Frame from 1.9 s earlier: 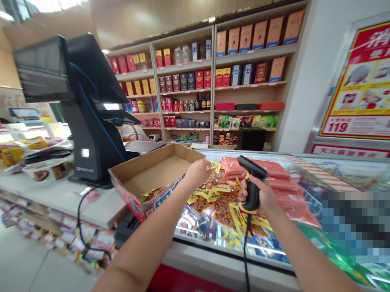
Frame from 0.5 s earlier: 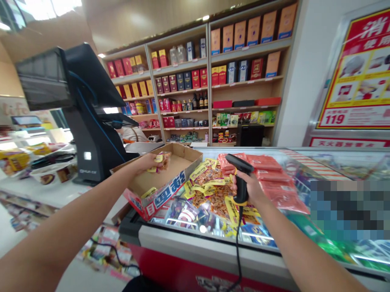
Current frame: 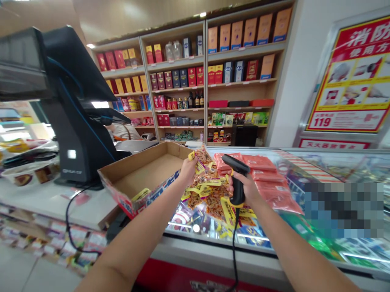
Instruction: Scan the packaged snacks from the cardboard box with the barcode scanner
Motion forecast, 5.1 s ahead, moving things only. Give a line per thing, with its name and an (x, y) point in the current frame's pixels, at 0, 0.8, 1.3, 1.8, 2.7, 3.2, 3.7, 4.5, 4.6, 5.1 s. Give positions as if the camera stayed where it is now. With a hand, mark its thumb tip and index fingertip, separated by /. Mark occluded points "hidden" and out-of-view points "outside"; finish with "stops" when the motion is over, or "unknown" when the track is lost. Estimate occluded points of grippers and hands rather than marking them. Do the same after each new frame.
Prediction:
black and yellow barcode scanner: (238, 178) (233, 185) (233, 185) (245, 176) (249, 173) (248, 173) (247, 174) (245, 175) (243, 176) (239, 180)
yellow snack packet: (200, 158) (199, 171) (199, 171) (203, 172) (205, 172) (205, 172) (205, 172) hidden hidden hidden
yellow snack packet: (141, 195) (141, 195) (141, 195) (141, 195) (141, 195) (137, 194) (137, 192) (196, 156) (199, 158) (201, 164)
left hand: (201, 154)/(201, 158) (200, 169)/(195, 172) (198, 169)/(194, 173) (202, 172)/(199, 174) (149, 187)/(149, 180) (145, 197)/(143, 190) (143, 198)/(144, 189) (196, 156)/(193, 153) (202, 159)/(197, 156) (200, 163)/(195, 170)
right hand: (232, 172)/(231, 175) (223, 186)/(229, 191) (225, 188)/(230, 192) (240, 169)/(238, 173) (249, 165)/(244, 173) (246, 167)/(241, 171) (245, 167)/(241, 171) (243, 169)/(237, 171) (241, 169)/(236, 172) (233, 176)/(229, 177)

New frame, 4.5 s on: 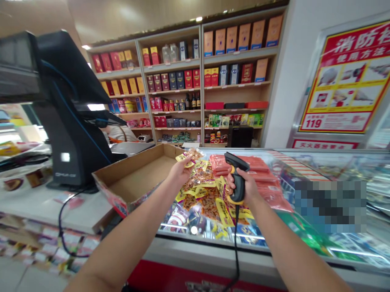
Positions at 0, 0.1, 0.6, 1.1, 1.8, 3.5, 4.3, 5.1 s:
black and yellow barcode scanner: (238, 175) (237, 176) (233, 180) (233, 180) (238, 175) (233, 177) (227, 184) (236, 176)
yellow snack packet: (191, 157) (194, 160) (195, 165) (197, 169) (203, 168) hidden hidden hidden
yellow snack packet: hidden hidden hidden hidden hidden hidden (195, 164) (207, 171)
left hand: (192, 158)/(189, 154) (198, 160)/(193, 157) (195, 164)/(191, 171) (198, 169)/(196, 176) (201, 174)/(199, 173) unknown
right hand: (236, 169)/(232, 171) (235, 170)/(230, 172) (226, 177)/(223, 177) (227, 176)/(225, 178) (234, 169)/(232, 171) (229, 172)/(226, 174) (217, 181)/(221, 186) (232, 170)/(230, 173)

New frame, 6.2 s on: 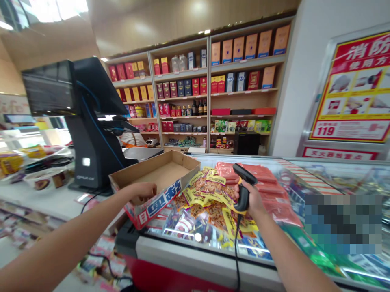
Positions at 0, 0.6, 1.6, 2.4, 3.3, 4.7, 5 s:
black and yellow barcode scanner: (244, 186) (250, 226) (239, 215) (249, 209) (234, 184) (216, 185) (213, 185)
yellow snack packet: (214, 182) (214, 182) (214, 182) (211, 183) (205, 168) (153, 168) (140, 192)
left hand: (158, 184)/(154, 184) (226, 231)/(225, 194) (227, 218)/(224, 195) (210, 186)/(205, 189) (205, 172)/(201, 175) (162, 169)/(159, 164) (170, 165)/(169, 162)
right hand: (240, 180)/(240, 184) (244, 213)/(238, 214) (235, 205)/(229, 204) (244, 201)/(239, 201) (225, 184)/(227, 188) (208, 186)/(212, 192) (206, 186)/(209, 191)

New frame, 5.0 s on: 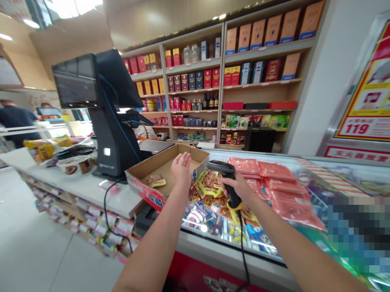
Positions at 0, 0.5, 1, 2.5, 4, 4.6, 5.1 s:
black and yellow barcode scanner: (229, 179) (243, 178) (244, 180) (227, 178) (241, 178) (245, 180) (243, 182)
yellow snack packet: hidden (213, 173) (212, 174) (198, 158) (156, 180) stops
yellow snack packet: hidden hidden hidden hidden (213, 174) (210, 164) (210, 164)
left hand: (184, 158)/(183, 155) (215, 178)/(213, 179) (217, 179)/(211, 174) (194, 160)/(194, 160) (213, 183)/(208, 178) (206, 160)/(205, 162) (206, 160)/(205, 165)
right hand: (221, 180)/(224, 185) (235, 174)/(237, 180) (235, 177)/(238, 182) (218, 179)/(223, 183) (233, 176)/(236, 183) (235, 180)/(241, 186) (234, 183)/(239, 188)

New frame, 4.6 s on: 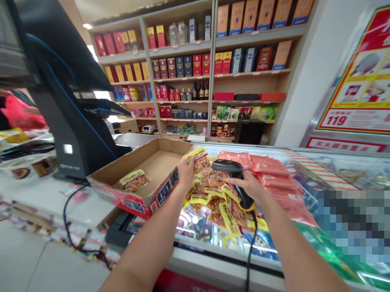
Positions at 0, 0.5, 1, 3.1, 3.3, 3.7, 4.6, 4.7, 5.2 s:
yellow snack packet: (198, 160) (198, 160) (198, 159) (136, 177) stops
yellow snack packet: hidden hidden hidden hidden (198, 174) (199, 165) stops
right hand: (225, 179)/(233, 185) (225, 182)/(230, 187) (226, 182)/(231, 188) (227, 178)/(228, 180) (229, 178)/(229, 178) (227, 186)/(232, 188) (228, 187)/(237, 197) stops

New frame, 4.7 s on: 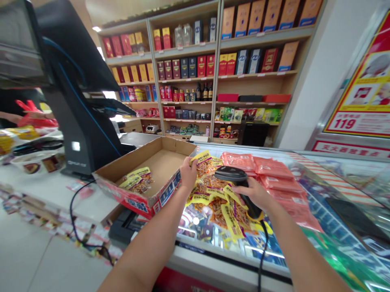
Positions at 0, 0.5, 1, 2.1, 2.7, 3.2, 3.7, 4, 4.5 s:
black and yellow barcode scanner: (241, 186) (240, 187) (207, 177) (240, 180) (238, 182) (235, 184) (235, 184) (235, 183) (228, 182)
yellow snack packet: (204, 164) (204, 166) (167, 150) (147, 187) stops
yellow snack packet: hidden hidden hidden (208, 170) (206, 166) (206, 164) (206, 165) (205, 165) (193, 155)
left hand: (195, 160)/(195, 163) (197, 161)/(197, 165) (154, 146)/(154, 147) (201, 176)/(199, 170) (199, 164)/(195, 158) (205, 167)/(202, 166) (204, 167)/(201, 166) (204, 167)/(201, 167) (190, 161)/(189, 158)
right hand: (231, 188)/(240, 198) (229, 189)/(238, 197) (195, 181)/(202, 186) (229, 177)/(233, 183) (229, 179)/(231, 182) (226, 183)/(229, 187) (226, 183)/(229, 188) (225, 182)/(229, 188) (218, 181)/(222, 189)

